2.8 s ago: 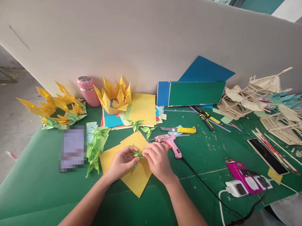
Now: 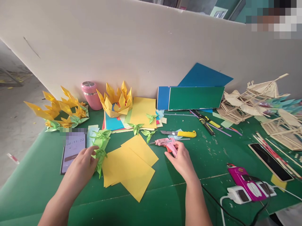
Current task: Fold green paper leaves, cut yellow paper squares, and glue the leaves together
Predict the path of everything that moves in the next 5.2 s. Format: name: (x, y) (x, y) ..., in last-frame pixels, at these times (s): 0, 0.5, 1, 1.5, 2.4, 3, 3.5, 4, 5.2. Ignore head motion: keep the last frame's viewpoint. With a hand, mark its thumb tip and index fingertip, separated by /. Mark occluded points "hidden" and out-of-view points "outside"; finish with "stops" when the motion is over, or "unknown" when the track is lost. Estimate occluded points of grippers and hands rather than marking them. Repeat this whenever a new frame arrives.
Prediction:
pink hot glue gun: (168, 144) (170, 143) (168, 139) (166, 140) (160, 144) (160, 148) (159, 149) (160, 148) (162, 142)
folded green paper leaf: (99, 163) (108, 151) (110, 151) (121, 154) (129, 150) (132, 153) stops
folded green paper leaf: (100, 150) (109, 144) (114, 144) (122, 145) (130, 139) stops
left hand: (97, 156)/(98, 149) (102, 153)/(102, 147) (106, 145)/(111, 146) (119, 154)/(122, 147) (134, 154)/(129, 145) (138, 155)/(134, 149) (137, 155)/(135, 151) (135, 154)/(135, 151) (133, 153)/(135, 148)
right hand: (167, 150)/(172, 145) (167, 150)/(175, 142) (167, 145)/(171, 143) (166, 144)/(171, 143) (156, 150)/(163, 142) (153, 152)/(156, 151) (157, 152)/(157, 152) (160, 152)/(158, 154) (159, 147)/(167, 141)

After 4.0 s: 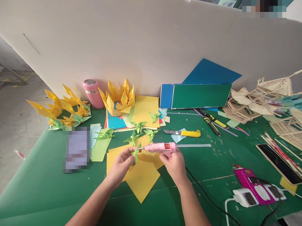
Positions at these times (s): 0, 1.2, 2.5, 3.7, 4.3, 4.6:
pink hot glue gun: (163, 148) (165, 142) (167, 145) stops
left hand: (137, 154)/(138, 151) (136, 153)/(137, 148) (139, 157)/(141, 153) (140, 160)/(141, 155) (140, 161)/(142, 154) (142, 161)/(142, 154)
right hand: (163, 152)/(161, 154) (162, 147)/(170, 141) (146, 158)/(143, 159) (146, 155)/(143, 158) stops

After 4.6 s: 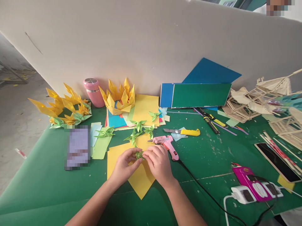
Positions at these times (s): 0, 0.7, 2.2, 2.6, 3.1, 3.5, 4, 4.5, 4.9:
folded green paper leaf: (139, 155) (140, 154) (141, 156) (138, 153) (139, 153) (137, 151) (140, 157) (129, 117) (129, 117)
left hand: (142, 159)/(142, 152) (141, 159)/(141, 150) (143, 160)/(142, 152) (142, 156)/(138, 150) (142, 157)/(138, 151) (139, 153)/(135, 149) (131, 159)/(136, 149) (131, 150)/(135, 148) (126, 150)/(134, 142)
right hand: (145, 153)/(143, 156) (146, 152)/(143, 156) (147, 155)/(145, 159) (144, 153)/(144, 155) (148, 152)/(144, 154) (146, 152)/(145, 153) (150, 152)/(146, 155) (148, 155)/(145, 138) (164, 146)/(159, 145)

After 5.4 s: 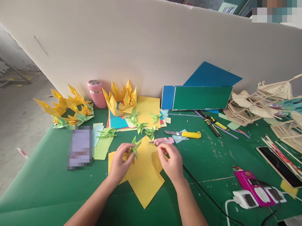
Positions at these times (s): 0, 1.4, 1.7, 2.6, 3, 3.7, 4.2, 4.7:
pink hot glue gun: (165, 142) (164, 146) (161, 147) (161, 148) (162, 148) (163, 147) (160, 149) (163, 146)
right hand: (161, 148)/(159, 150) (157, 154)/(158, 149) (155, 152)/(159, 157) (162, 153)/(161, 159) (163, 152)/(162, 158) (165, 152)/(163, 158) (164, 154)/(160, 156) (159, 150)/(165, 147)

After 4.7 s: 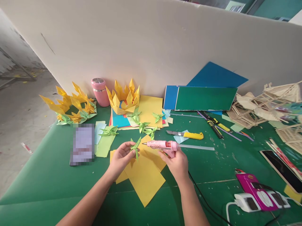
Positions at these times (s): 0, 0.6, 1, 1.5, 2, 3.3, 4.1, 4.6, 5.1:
folded green paper leaf: (136, 147) (135, 145) (137, 146) (139, 151) (139, 153) (140, 154) (142, 155) stops
left hand: (137, 149)/(135, 145) (136, 149)/(135, 145) (138, 151)/(136, 147) (142, 155)/(141, 152) (142, 157)/(141, 156) (140, 157)/(141, 156) (144, 157)/(140, 153) (145, 158)/(141, 152) (144, 159)/(142, 153)
right hand: (161, 149)/(166, 146) (167, 144)/(170, 148) (163, 147)/(167, 148) (148, 156)/(146, 157) (148, 155)/(141, 149) (146, 154)/(144, 157) (148, 153)/(147, 156) (150, 152)/(147, 158) (149, 157)/(146, 158)

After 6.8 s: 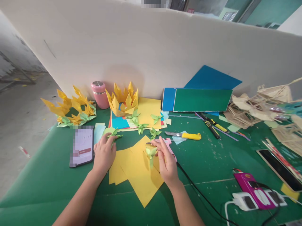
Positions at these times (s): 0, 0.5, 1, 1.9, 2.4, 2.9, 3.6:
pink hot glue gun: (166, 144) (166, 144) (163, 145) (170, 139) (168, 139) (165, 144) (159, 152)
folded green paper leaf: (151, 154) (144, 156) (139, 159) stops
folded green paper leaf: (114, 134) (124, 141) (126, 142) (127, 145) (132, 152) (130, 147) (135, 152)
left hand: (113, 142)/(116, 138) (119, 143)/(122, 139) (122, 145)/(127, 141) (114, 147)/(123, 147) (124, 153)/(134, 152) (131, 149)/(130, 144) (136, 151)/(137, 147)
right hand: (159, 152)/(157, 137) (152, 157)/(146, 146) (163, 154)/(168, 151) (169, 148)/(172, 143) (167, 148)/(171, 143) unknown

